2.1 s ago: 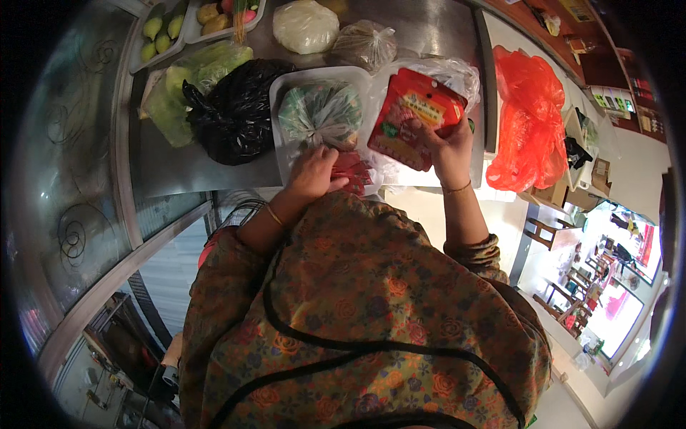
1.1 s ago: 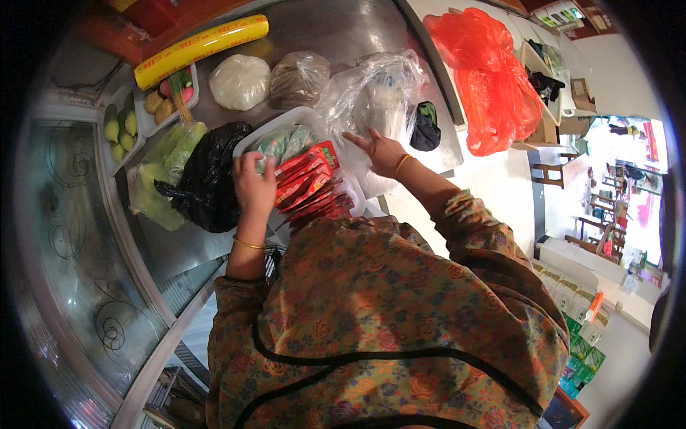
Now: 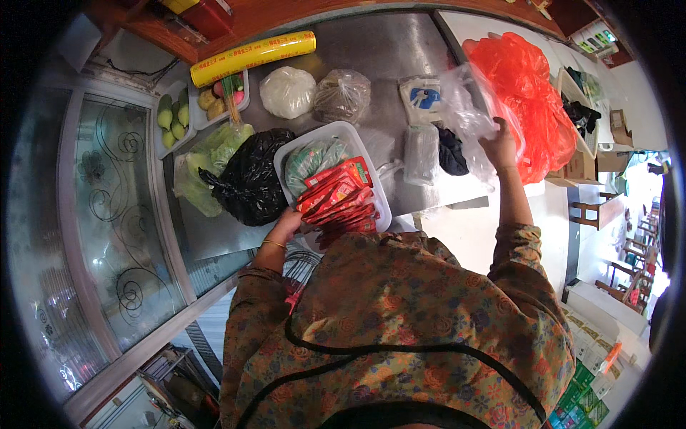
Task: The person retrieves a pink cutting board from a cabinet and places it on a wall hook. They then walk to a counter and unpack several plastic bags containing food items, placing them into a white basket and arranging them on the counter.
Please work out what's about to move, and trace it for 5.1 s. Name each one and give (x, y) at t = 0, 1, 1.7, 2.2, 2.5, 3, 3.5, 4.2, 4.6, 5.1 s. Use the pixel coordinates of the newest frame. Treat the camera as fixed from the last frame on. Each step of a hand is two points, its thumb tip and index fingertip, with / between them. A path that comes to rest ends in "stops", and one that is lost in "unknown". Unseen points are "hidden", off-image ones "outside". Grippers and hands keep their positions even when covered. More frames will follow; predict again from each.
red seasoning packets: (334, 178) (267, 1) outside stops
white plastic basket with food packets: (331, 182) (267, 11) (278, 2) stops
clear empty plastic bag: (472, 116) (491, 165) (492, 164) (493, 151) (458, 137) (470, 196) (483, 305) (599, 272) (608, 246) (634, 211)
white rectangular wrapped pack: (421, 153) (421, 153) (421, 153) (417, 155) (371, 152) (351, 146) stops
large red plastic bag: (527, 102) (527, 102) (527, 102) (527, 102) (527, 102) (527, 102) (527, 102) (527, 102) (498, 99) (569, 109)
left hand: (310, 207)/(313, 207) (265, 34)/(273, 34) (332, 48)/(327, 44) (425, 168)/(398, 150) (379, 159)/(356, 148) (400, 149)/(403, 130) (410, 138)/(408, 120) (545, 203)/(552, 186) (497, 116)/(488, 86) (573, 164)/(574, 143)
right hand: (480, 138)/(492, 117) (460, 197)/(464, 182) (470, 202)/(477, 191) (481, 184)/(482, 178) (440, 179)/(443, 171) (454, 223)/(452, 219) (454, 321)/(455, 320) (536, 260)/(541, 254) (555, 250)/(556, 247) (584, 206)/(582, 202)

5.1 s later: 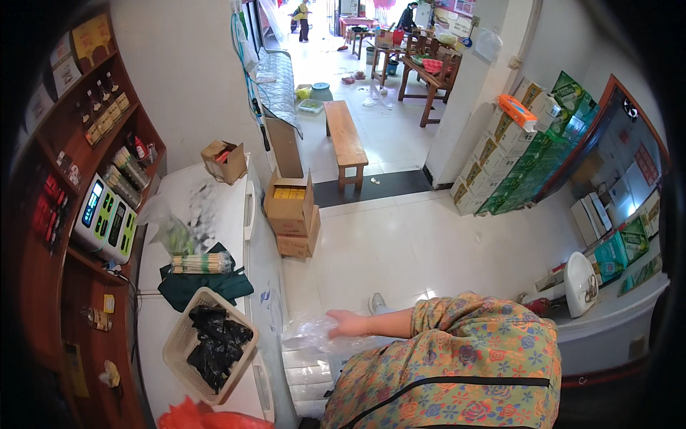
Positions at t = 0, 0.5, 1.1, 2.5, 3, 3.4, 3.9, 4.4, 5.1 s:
clear empty plastic bag: (313, 335) (392, 203) hidden hidden (408, 205) (380, 192) (374, 177) (368, 164) (369, 163)
large red plastic bag: (209, 418) (317, 218) (365, 109) hidden (375, 187) (357, 175) (330, 169) (348, 161) (350, 158)
beige perforated basket: (211, 344) (211, 344) (211, 344) (228, 263) (229, 214) (202, 190) (221, 147) stops
crumpled black plastic bag: (218, 343) (218, 343) (218, 343) (230, 267) (231, 222) (204, 200) (213, 161) stops
left hand: (274, 373)/(246, 369) (369, 263)/(350, 245) (267, 318)/(262, 316) (253, 326)/(246, 325) (241, 260)/(238, 262) (213, 229)/(203, 240) (232, 165)/(227, 168) (236, 159)/(226, 150) (233, 163)/(222, 164)
right hand: (328, 337)/(324, 319) (333, 249)/(322, 249) (385, 131)/(384, 130) unknown

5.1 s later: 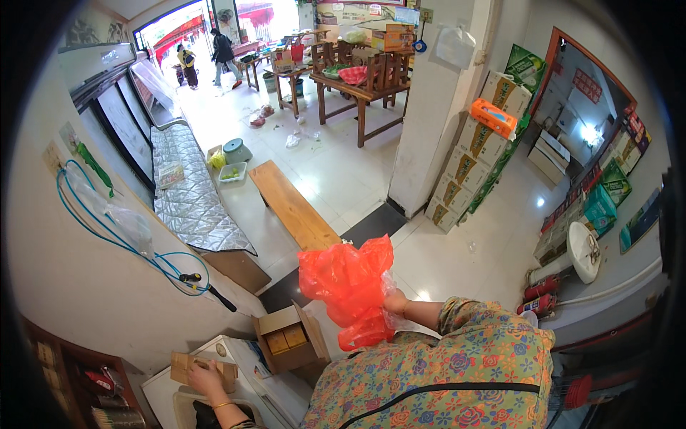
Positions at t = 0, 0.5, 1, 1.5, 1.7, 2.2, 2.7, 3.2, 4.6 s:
clear empty plastic bag: (389, 302) (385, 301) (383, 304) (395, 292) (399, 294) (396, 271) (344, 133) (346, 234) (346, 234)
large red plastic bag: (348, 287) (344, 290) (342, 292) (354, 286) (366, 286) (382, 265) (367, 124) (374, 219) (374, 219)
small cardboard box with red packets: (204, 372) (202, 371) (202, 372) (218, 364) (239, 365) (278, 376) (278, 360) (276, 342) (309, 346)
left hand: (213, 363)/(201, 368) (219, 366)/(205, 372) (233, 376)/(221, 377) (239, 376)/(234, 376) (263, 384)/(258, 385) (307, 403)/(302, 402) (307, 388)/(303, 386) (309, 363)/(307, 356) outside
right hand: (379, 302)/(381, 304) (377, 302)/(376, 303) (375, 302)/(375, 302) (381, 300)/(382, 301) (386, 297)/(389, 300) (380, 248)/(384, 251) (343, 164)/(353, 163) (303, 330)/(294, 324) (325, 332)/(319, 336)

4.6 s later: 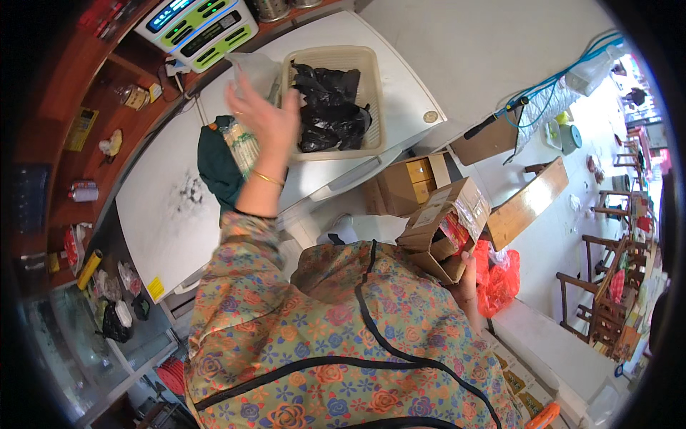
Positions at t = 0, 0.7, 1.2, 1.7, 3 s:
crumpled black plastic bag: (330, 109) (337, 103) (328, 93) (346, 97) (304, 122)
small cardboard box with red packets: (445, 228) (449, 231) (454, 243) (449, 241) (458, 225)
left hand: (293, 94)/(255, 74) (339, 129)/(350, 103) (329, 102)/(321, 87) (352, 110)/(347, 96) (309, 130)/(292, 123)
right hand: (464, 254)/(451, 240) (466, 258)/(452, 246) (469, 270)/(457, 256) (462, 269)/(448, 255) (470, 248)/(459, 234)

